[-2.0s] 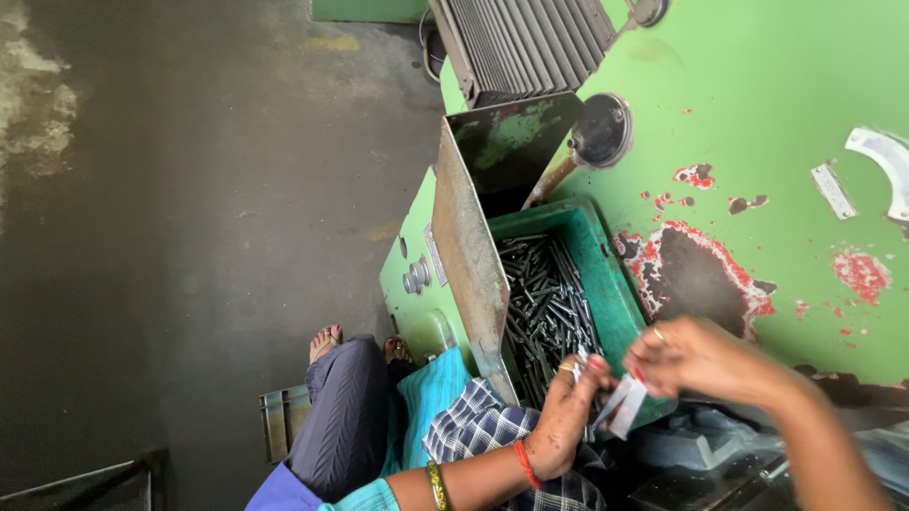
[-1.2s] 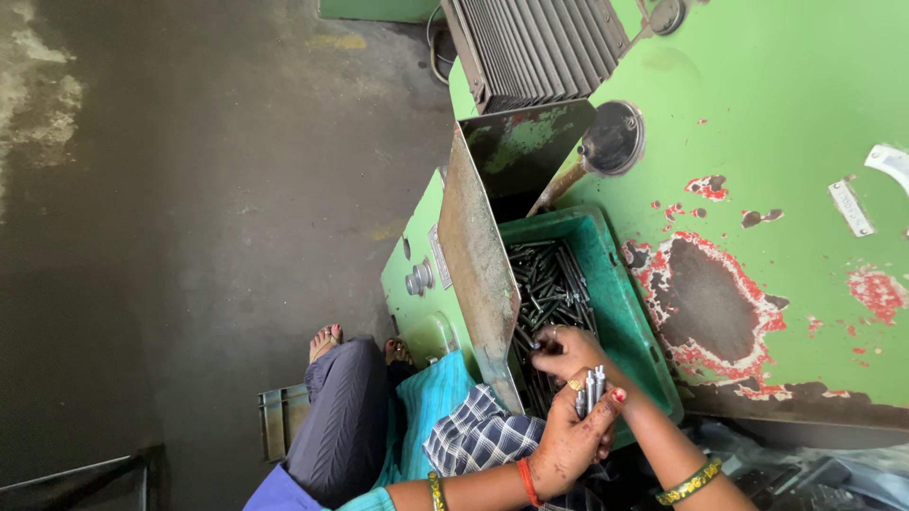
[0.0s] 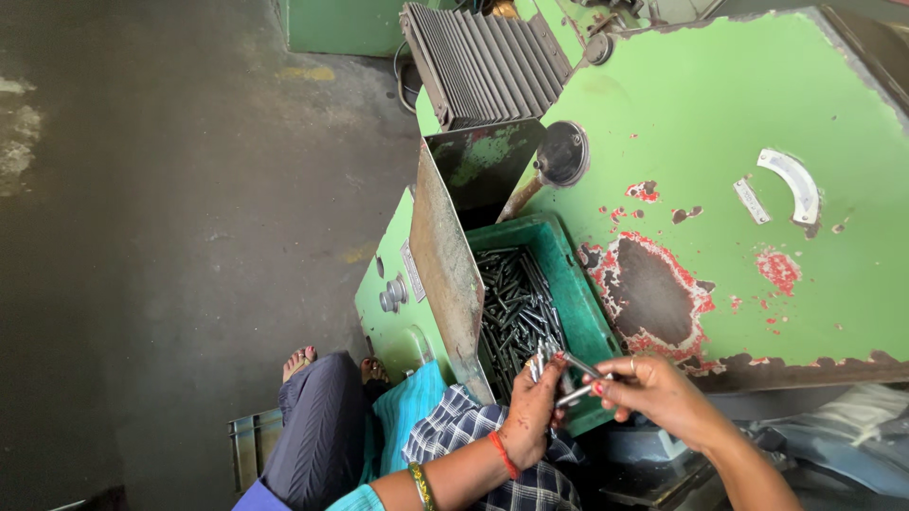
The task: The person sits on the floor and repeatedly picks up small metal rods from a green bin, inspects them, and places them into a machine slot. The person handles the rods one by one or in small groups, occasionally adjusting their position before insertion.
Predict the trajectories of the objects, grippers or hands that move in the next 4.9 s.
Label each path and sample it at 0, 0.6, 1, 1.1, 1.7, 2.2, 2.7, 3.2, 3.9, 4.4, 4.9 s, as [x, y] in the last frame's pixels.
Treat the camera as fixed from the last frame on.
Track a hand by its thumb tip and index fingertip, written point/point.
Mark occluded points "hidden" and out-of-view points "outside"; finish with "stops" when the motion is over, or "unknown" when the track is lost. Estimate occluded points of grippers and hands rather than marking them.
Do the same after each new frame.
bundle of metal rods: [547, 380] [549, 387] [552, 389] [548, 383] [550, 379] [552, 375] [631, 357] [596, 454] [586, 429] [545, 380] [539, 382]
pair of metal rods: [581, 379] [605, 347] [553, 384] [551, 382] [517, 372] hidden hidden hidden hidden hidden hidden
small handful of metal rods: hidden hidden hidden hidden hidden hidden hidden hidden hidden [594, 354] [594, 397]
left hand: [557, 359]/[562, 372] [556, 357]/[573, 369] [558, 363]/[571, 373] [557, 364]/[571, 376] [568, 376]/[575, 376] [593, 362]/[585, 375] [667, 368]/[649, 350] [623, 468]/[607, 446] [613, 432]/[598, 427] [566, 372]/[564, 371] [553, 365]/[557, 365]
right hand: [601, 387]/[587, 380] [623, 364]/[610, 349] [607, 397]/[587, 378] [604, 397]/[584, 379] [534, 377]/[525, 363] [621, 336]/[600, 324] [663, 328]/[600, 321] [514, 403]/[533, 369] [525, 377]/[537, 371] [591, 351]/[583, 361] [592, 404]/[592, 416]

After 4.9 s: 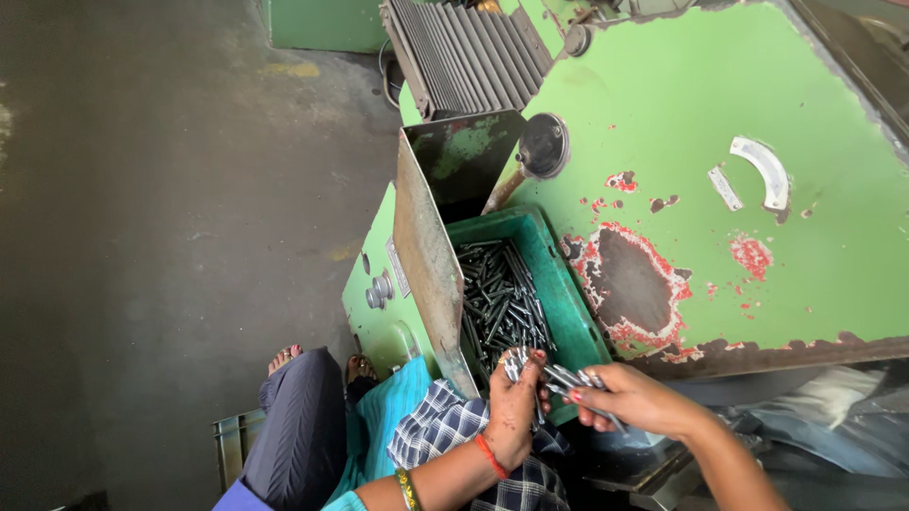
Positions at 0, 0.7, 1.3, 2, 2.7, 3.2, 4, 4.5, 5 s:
bundle of metal rods: [524, 375] [547, 412] [534, 386] [548, 393] [692, 312] [661, 338] [602, 428] [609, 458] [612, 440]
small handful of metal rods: [578, 387] [612, 378] [562, 372] hidden hidden hidden hidden hidden hidden
left hand: [537, 358]/[542, 357] [578, 401]/[591, 383] [540, 353]/[548, 356] [564, 383]/[566, 371] [722, 341]/[714, 280] [692, 375]/[677, 310] [629, 438]/[624, 434] [631, 484]/[626, 472] [643, 464]/[636, 457]
right hand: [577, 395]/[577, 407] [632, 371]/[620, 377] [553, 354]/[546, 348] [551, 326]/[530, 341] [723, 304]/[674, 264] [683, 319]/[637, 283] [673, 443]/[668, 416] [659, 451]/[651, 432] [657, 480]/[683, 418]

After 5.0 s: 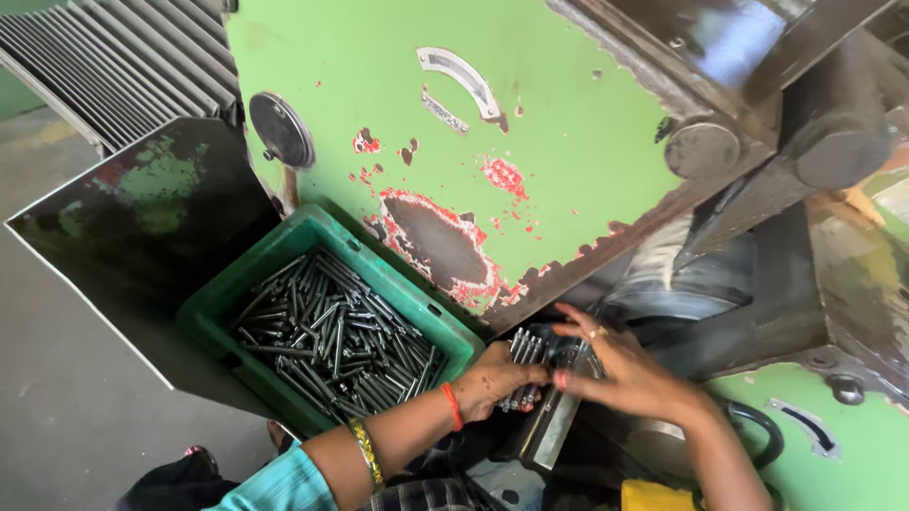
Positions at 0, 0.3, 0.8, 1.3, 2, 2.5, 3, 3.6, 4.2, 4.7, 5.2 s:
left hand: [554, 376]/[548, 371] [544, 365]/[544, 359] [541, 377]/[539, 370] [545, 398]/[540, 393] [554, 402]/[544, 391] [534, 375]/[537, 377] [529, 358]/[532, 360] [541, 380]/[538, 383] [554, 396]/[538, 379] [543, 380]/[540, 377] [536, 364]/[534, 365]
right hand: [567, 388]/[569, 317] [548, 418]/[553, 327] [555, 388]/[549, 340] [564, 372]/[551, 346] [557, 390]/[542, 334] [546, 412]/[545, 342] [557, 392]/[550, 339] [562, 372]/[550, 337] [564, 353]/[549, 335] [539, 422]/[539, 340] [558, 389]/[549, 335]

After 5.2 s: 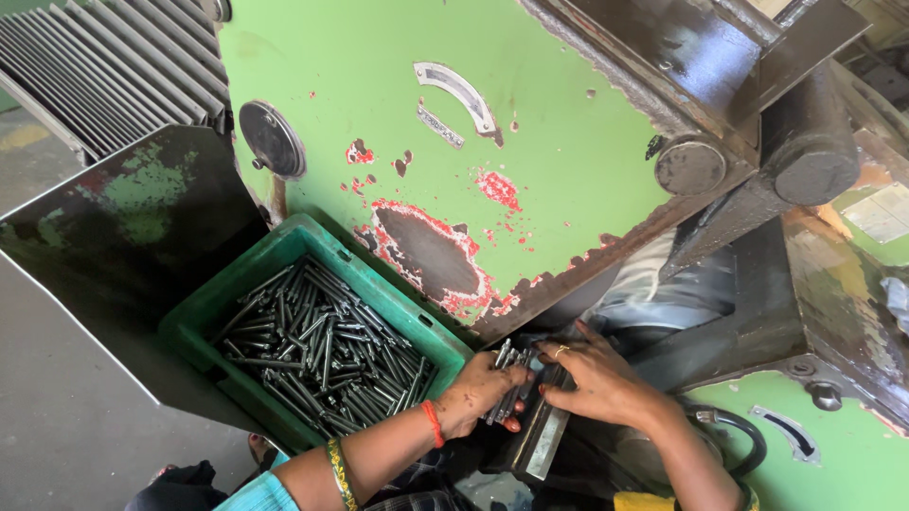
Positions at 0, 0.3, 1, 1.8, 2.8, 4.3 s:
left hand: [527, 372]/[525, 373] [531, 380]/[522, 377] [544, 403]/[532, 394] [540, 388]/[531, 388] [511, 366]/[513, 356] [537, 387]/[532, 391]
right hand: [548, 397]/[539, 344] [549, 383]/[538, 344] [559, 366]/[543, 344] [532, 420]/[532, 331] [547, 383]/[539, 355] [532, 436]/[535, 340]

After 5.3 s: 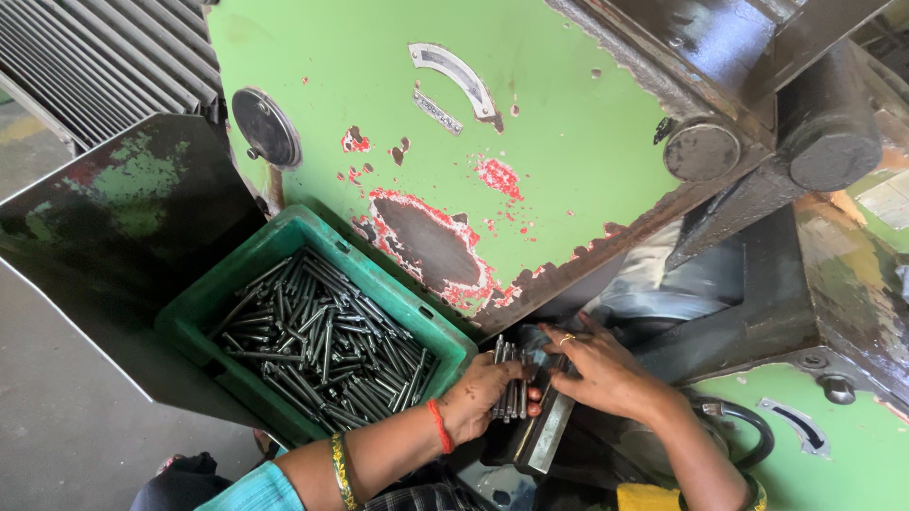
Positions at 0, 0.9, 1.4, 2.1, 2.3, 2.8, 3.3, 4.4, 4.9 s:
left hand: [528, 367]/[530, 367] [552, 394]/[536, 385] [553, 393]/[539, 384] [525, 360]/[525, 364] [516, 355]/[518, 356] [518, 361]/[516, 350] [532, 368]/[533, 377] [545, 384]/[538, 379] [512, 355]/[515, 349]
right hand: [552, 377]/[542, 323] [562, 360]/[543, 326] [557, 355]/[540, 323] [536, 413]/[545, 326] [543, 404]/[545, 326] [547, 384]/[546, 321] [558, 365]/[547, 326] [537, 428]/[536, 325] [546, 395]/[547, 324]

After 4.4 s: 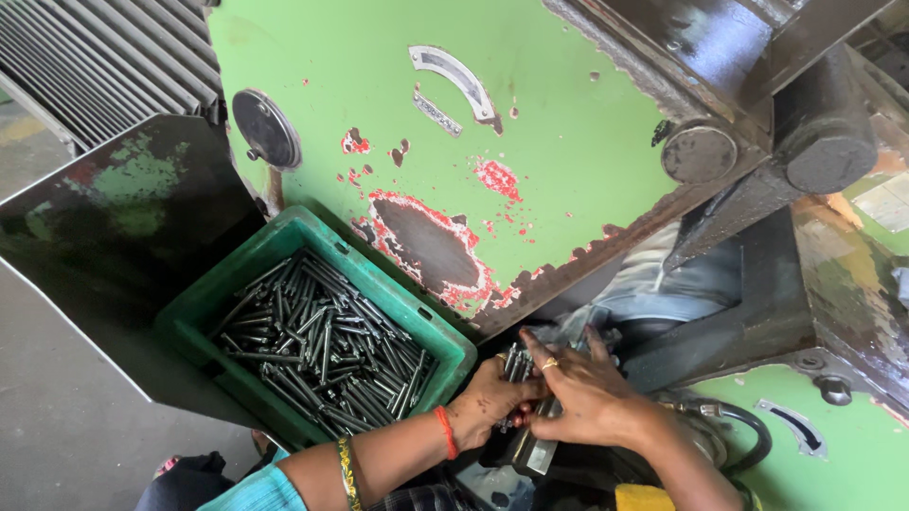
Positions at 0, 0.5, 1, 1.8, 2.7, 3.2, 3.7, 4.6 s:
bundle of metal rods: [514, 382] [498, 370] [511, 376] [510, 387] [509, 375] [507, 371] [511, 384] [512, 386]
left hand: [544, 386]/[537, 381] [511, 357]/[514, 350] [523, 365]/[527, 362] [539, 389]/[528, 375] [523, 366]/[522, 358] [518, 360]/[522, 352] [528, 367]/[532, 369] [550, 395]/[536, 379]
right hand: [536, 430]/[535, 327] [545, 397]/[546, 326] [548, 378]/[545, 328] [559, 362]/[541, 334] [535, 413]/[533, 328] [547, 392]/[543, 328] [555, 372]/[546, 331] [547, 370]/[542, 320]

